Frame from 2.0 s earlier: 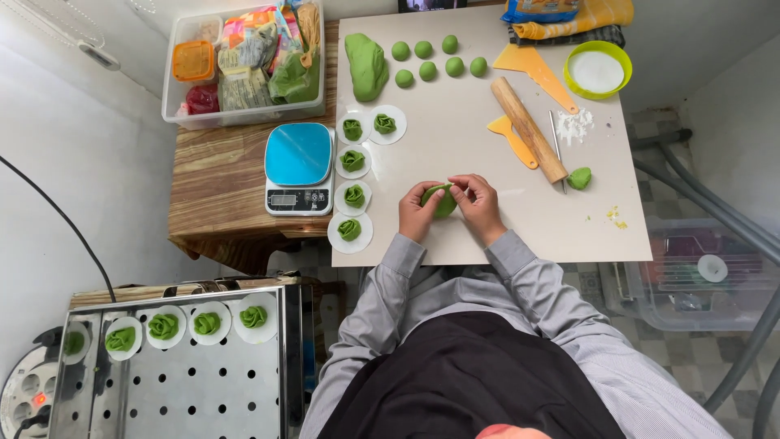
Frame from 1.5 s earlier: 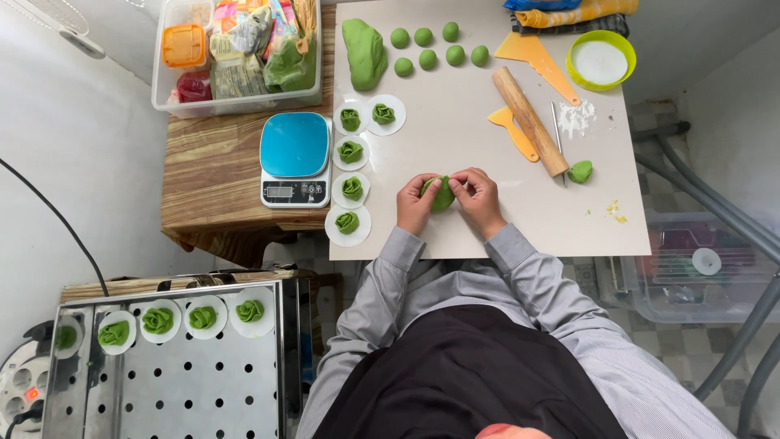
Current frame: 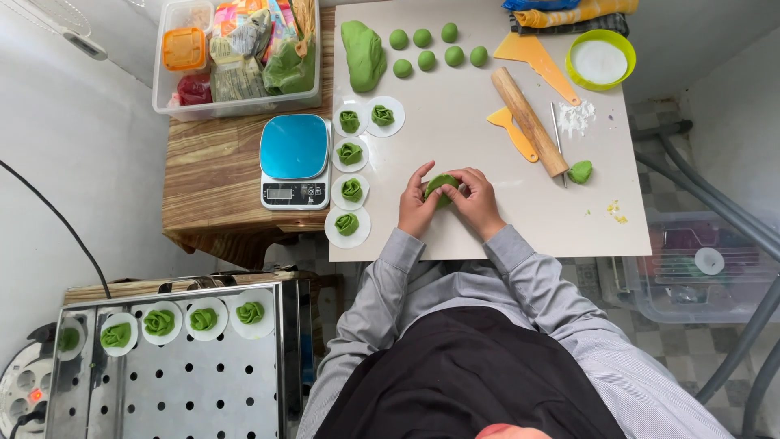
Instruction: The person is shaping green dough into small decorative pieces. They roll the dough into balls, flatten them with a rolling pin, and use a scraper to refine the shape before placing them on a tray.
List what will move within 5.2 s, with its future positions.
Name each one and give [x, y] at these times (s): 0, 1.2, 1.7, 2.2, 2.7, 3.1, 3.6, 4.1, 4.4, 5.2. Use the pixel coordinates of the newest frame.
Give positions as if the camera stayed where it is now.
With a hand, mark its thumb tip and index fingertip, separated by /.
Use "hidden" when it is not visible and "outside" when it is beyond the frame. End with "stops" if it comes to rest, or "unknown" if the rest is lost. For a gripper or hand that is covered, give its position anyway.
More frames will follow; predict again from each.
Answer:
flattened green dough disc: [442, 188] [449, 187] [454, 185] stops
left hand: [437, 191]/[429, 163] [444, 189]/[440, 177] [447, 188]/[445, 183] [449, 191]/[445, 177] [449, 189]/[445, 180] [447, 189]/[446, 190] [445, 190]/[442, 176] [445, 188]/[444, 185] [443, 185]/[442, 185] [447, 187]/[442, 178]
right hand: [440, 185]/[444, 177] [443, 185]/[449, 185] [447, 181]/[449, 181] stops

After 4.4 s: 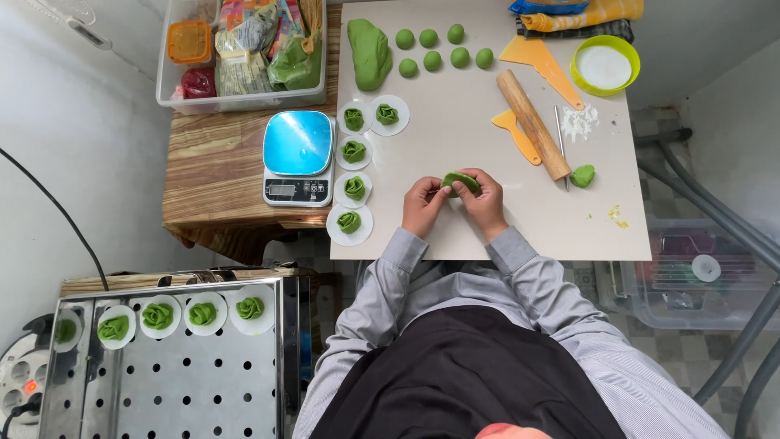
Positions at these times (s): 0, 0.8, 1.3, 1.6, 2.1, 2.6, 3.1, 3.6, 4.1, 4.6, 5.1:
flattened green dough disc: [461, 182] [461, 184] [466, 181] [444, 176] [446, 186] [451, 185] [462, 182] [467, 182] stops
left hand: [447, 186]/[447, 185] [451, 188]/[447, 179] [450, 189]/[444, 170] [441, 183]/[440, 164] [443, 185]/[445, 170] [447, 191]/[446, 182] [453, 192]/[450, 191] [458, 194]/[455, 188] [449, 189]/[450, 190] [450, 190]/[450, 183] [449, 188]/[451, 184]
right hand: [454, 180]/[459, 172] [454, 180]/[457, 174] [469, 173]/[470, 166] [448, 194]/[442, 176] [454, 180]/[456, 179] [449, 187]/[458, 174] [464, 180]/[469, 179] [466, 179]/[470, 177] [453, 186]/[460, 182] [461, 181]/[465, 178] [454, 182]/[457, 180]

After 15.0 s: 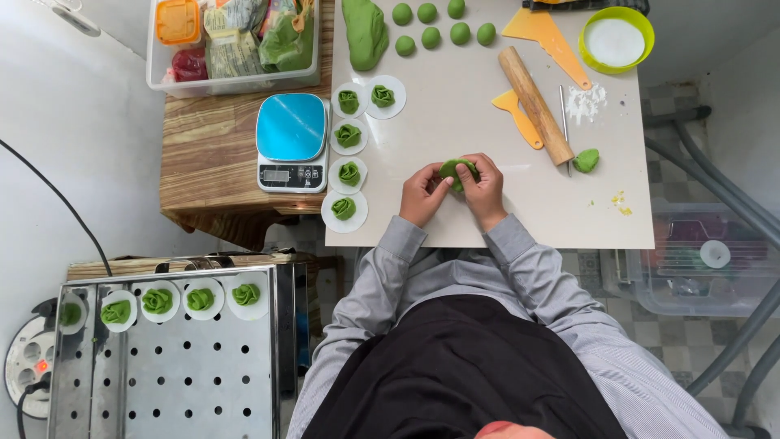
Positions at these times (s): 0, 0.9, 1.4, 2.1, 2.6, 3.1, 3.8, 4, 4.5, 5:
left hand: [450, 178]/[450, 168] [457, 183]/[447, 151] stops
right hand: [460, 161]/[458, 163] [465, 159]/[469, 142] [456, 164]/[457, 149] [450, 167]/[451, 151] [447, 170]/[454, 146] [444, 170]/[453, 141] [448, 171]/[451, 142] [450, 168]/[452, 139] stops

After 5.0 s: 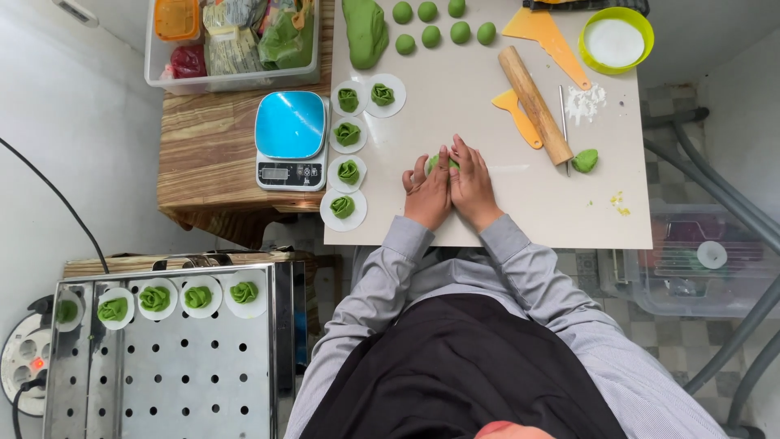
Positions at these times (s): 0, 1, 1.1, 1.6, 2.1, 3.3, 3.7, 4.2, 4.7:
wooden rolling pin: [535, 105] [535, 105] [535, 105] [535, 105] [535, 105] [525, 94] [467, 167] [456, 168] [464, 147]
left hand: [450, 183]/[443, 150] [442, 180]/[422, 146] [429, 175]/[407, 143] [436, 177]/[406, 144] [464, 197]/[459, 158] [460, 185]/[445, 148] [442, 159]/[413, 125] [438, 150]/[421, 117] [439, 109]/[413, 76]
right hand: [453, 167]/[456, 137] [453, 168]/[458, 139] [468, 162]/[471, 139] [482, 155]/[504, 132] [466, 156]/[475, 133] [530, 127]/[545, 98] [486, 186]/[479, 158] [466, 175]/[465, 146] [468, 120]/[477, 87]

